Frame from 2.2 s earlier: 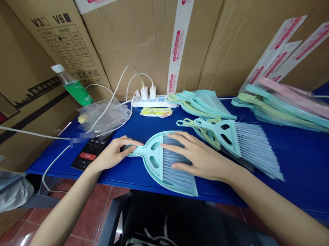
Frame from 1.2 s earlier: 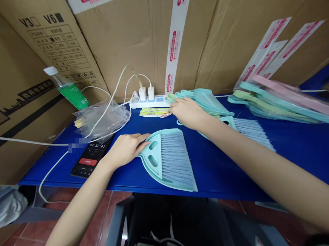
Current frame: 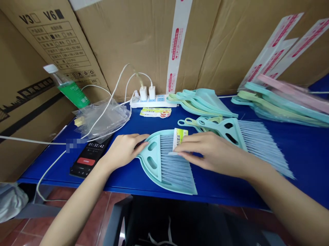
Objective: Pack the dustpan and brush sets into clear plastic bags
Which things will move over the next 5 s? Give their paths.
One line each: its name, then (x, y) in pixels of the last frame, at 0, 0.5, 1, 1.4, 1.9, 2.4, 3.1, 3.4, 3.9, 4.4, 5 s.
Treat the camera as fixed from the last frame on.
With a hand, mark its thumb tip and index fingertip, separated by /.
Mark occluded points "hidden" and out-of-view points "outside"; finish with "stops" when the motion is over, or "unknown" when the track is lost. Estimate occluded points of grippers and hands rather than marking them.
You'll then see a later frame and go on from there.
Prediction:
mint green dustpan and brush set: (163, 160) (163, 160) (162, 159) (162, 159) (164, 161) (173, 167) (177, 167) (176, 166) (177, 159) (178, 159) (177, 162)
yellow-green printed label card: (179, 140) (176, 143) (175, 157) (176, 159) (177, 160) (189, 168) (192, 169) (192, 169) (193, 162) (195, 161) (187, 163)
clear plastic bag: hidden hidden hidden hidden hidden hidden (105, 116) (107, 118) (112, 124) (117, 144) (117, 147)
left hand: (147, 142)/(150, 138) (148, 143)/(151, 138) (145, 139)/(151, 138) (145, 141)/(151, 141) (146, 141)/(154, 140) (149, 140)/(159, 140) (114, 130)/(119, 121) (115, 130)/(122, 129) (122, 140)/(131, 139) (117, 170)/(129, 164) (139, 166)/(143, 150)
right hand: (179, 151)/(174, 157) (181, 157)/(168, 159) (174, 172)/(165, 137) (169, 182)/(164, 141) (179, 142)/(175, 122) (181, 132)/(177, 121) (186, 134)/(179, 129) (185, 134)/(183, 140) (188, 126)/(183, 131) (184, 147)/(179, 127) (186, 154)/(187, 122)

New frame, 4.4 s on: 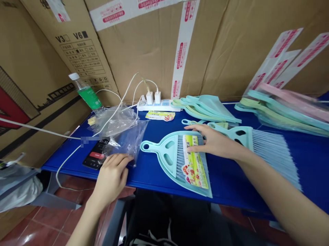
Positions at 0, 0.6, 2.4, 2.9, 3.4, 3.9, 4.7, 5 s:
mint green dustpan and brush set: (178, 159) (176, 160) (220, 172) (193, 166) (174, 151) (173, 152) (170, 153) (161, 150)
yellow-green printed label card: (194, 161) (185, 161) (237, 174) (205, 168) (182, 151) (183, 154) (176, 154) (168, 152)
clear plastic bag: (125, 141) (124, 144) (147, 147) (147, 148) (142, 145) (148, 147) (153, 150) (152, 151)
left hand: (123, 163)/(134, 159) (142, 162)/(147, 148) (156, 166)/(157, 161) (153, 160)/(158, 154) (159, 153)/(164, 144) (127, 138)/(136, 137) (136, 141)/(137, 144) (129, 139)/(131, 141)
right hand: (184, 148)/(181, 130) (184, 153)/(188, 125) (228, 162)/(232, 129) (203, 160)/(205, 131) (180, 147)/(188, 121) (181, 148)/(191, 123) (178, 144)/(183, 122) (181, 143)/(185, 126)

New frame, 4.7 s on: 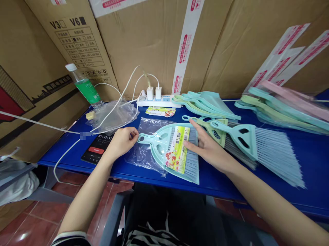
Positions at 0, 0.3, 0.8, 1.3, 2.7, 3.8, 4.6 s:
mint green dustpan and brush set: (171, 148) (162, 145) (153, 143) (151, 144) (152, 145) (156, 142) (162, 148)
yellow-green printed label card: (177, 149) (169, 147) (158, 144) (156, 145) (156, 147) (163, 141) (168, 152)
clear plastic bag: (153, 145) (152, 146) (156, 146) (156, 147) (158, 148) (159, 149) (167, 155)
left hand: (137, 136)/(138, 139) (129, 134)/(131, 136) (121, 131)/(123, 131) (119, 130)/(120, 129) (121, 129)/(123, 130) (171, 186)/(172, 157) (160, 186)/(167, 178)
right hand: (180, 139)/(184, 117) (183, 138)/(186, 122) (185, 156)/(181, 153) (179, 163)/(186, 169) (178, 170)/(166, 179) (184, 154)/(183, 161) (189, 178)/(178, 181)

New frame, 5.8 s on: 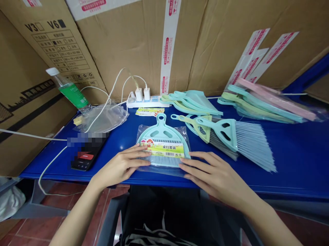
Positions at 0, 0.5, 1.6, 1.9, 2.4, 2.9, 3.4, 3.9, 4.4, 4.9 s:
clear plastic bag: (163, 150) (163, 147) (164, 147) (164, 148) (164, 146) (165, 146) (165, 146) (165, 144) (165, 143) (163, 142)
left hand: (140, 163)/(151, 166) (147, 162)/(154, 159) (146, 164)/(152, 164) (150, 166)/(152, 165) (150, 165)/(150, 165) (149, 160)/(146, 162) (149, 151)/(148, 155) (148, 148)/(149, 149) (151, 148)/(164, 147) (153, 148)/(166, 146)
right hand: (187, 171)/(179, 166) (185, 164)/(174, 160) (189, 171)/(184, 166) (186, 171)/(186, 164) (188, 162)/(192, 169) (190, 162)/(193, 170) (187, 155)/(192, 162) (184, 154)/(188, 149) (187, 150)/(180, 144) (176, 150)/(168, 148)

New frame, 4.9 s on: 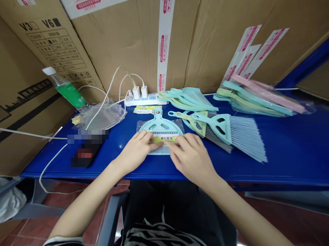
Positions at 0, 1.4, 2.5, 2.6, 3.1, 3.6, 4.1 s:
yellow-green printed label card: (162, 140) (160, 140) (159, 139) (159, 139) (160, 139) (153, 138) (154, 138)
left hand: (151, 144)/(163, 142) (133, 141)/(146, 144) (127, 142)/(140, 145) (127, 142)/(140, 145) (128, 143)/(141, 144) (125, 144)/(141, 143) (136, 151)/(153, 141)
right hand: (172, 145)/(165, 144) (177, 143)/(176, 145) (181, 141)/(182, 148) (182, 141)/(182, 149) (184, 140)/(178, 143) (162, 145)/(157, 145) (159, 146)/(153, 147)

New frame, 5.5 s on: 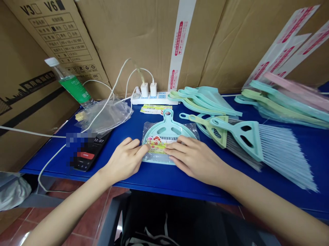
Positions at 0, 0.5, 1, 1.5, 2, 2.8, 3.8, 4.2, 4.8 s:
yellow-green printed label card: (162, 145) (165, 145) (171, 145) (169, 145) (168, 144) (171, 146) (170, 145) (170, 145) (169, 142)
left hand: (141, 149)/(146, 153) (136, 149)/(146, 152) (137, 149)/(148, 151) (143, 157)/(159, 156) (149, 160)/(166, 153) (143, 153)/(153, 156) (137, 146)/(147, 149) (137, 146)/(148, 147) (148, 153)/(163, 149)
right hand: (170, 155)/(164, 153) (178, 151)/(175, 155) (190, 136)/(193, 147) (183, 151)/(179, 155) (178, 155)/(177, 161) (190, 146)/(191, 156) (191, 142)/(190, 152) (189, 142)/(199, 154) (178, 153)/(171, 152)

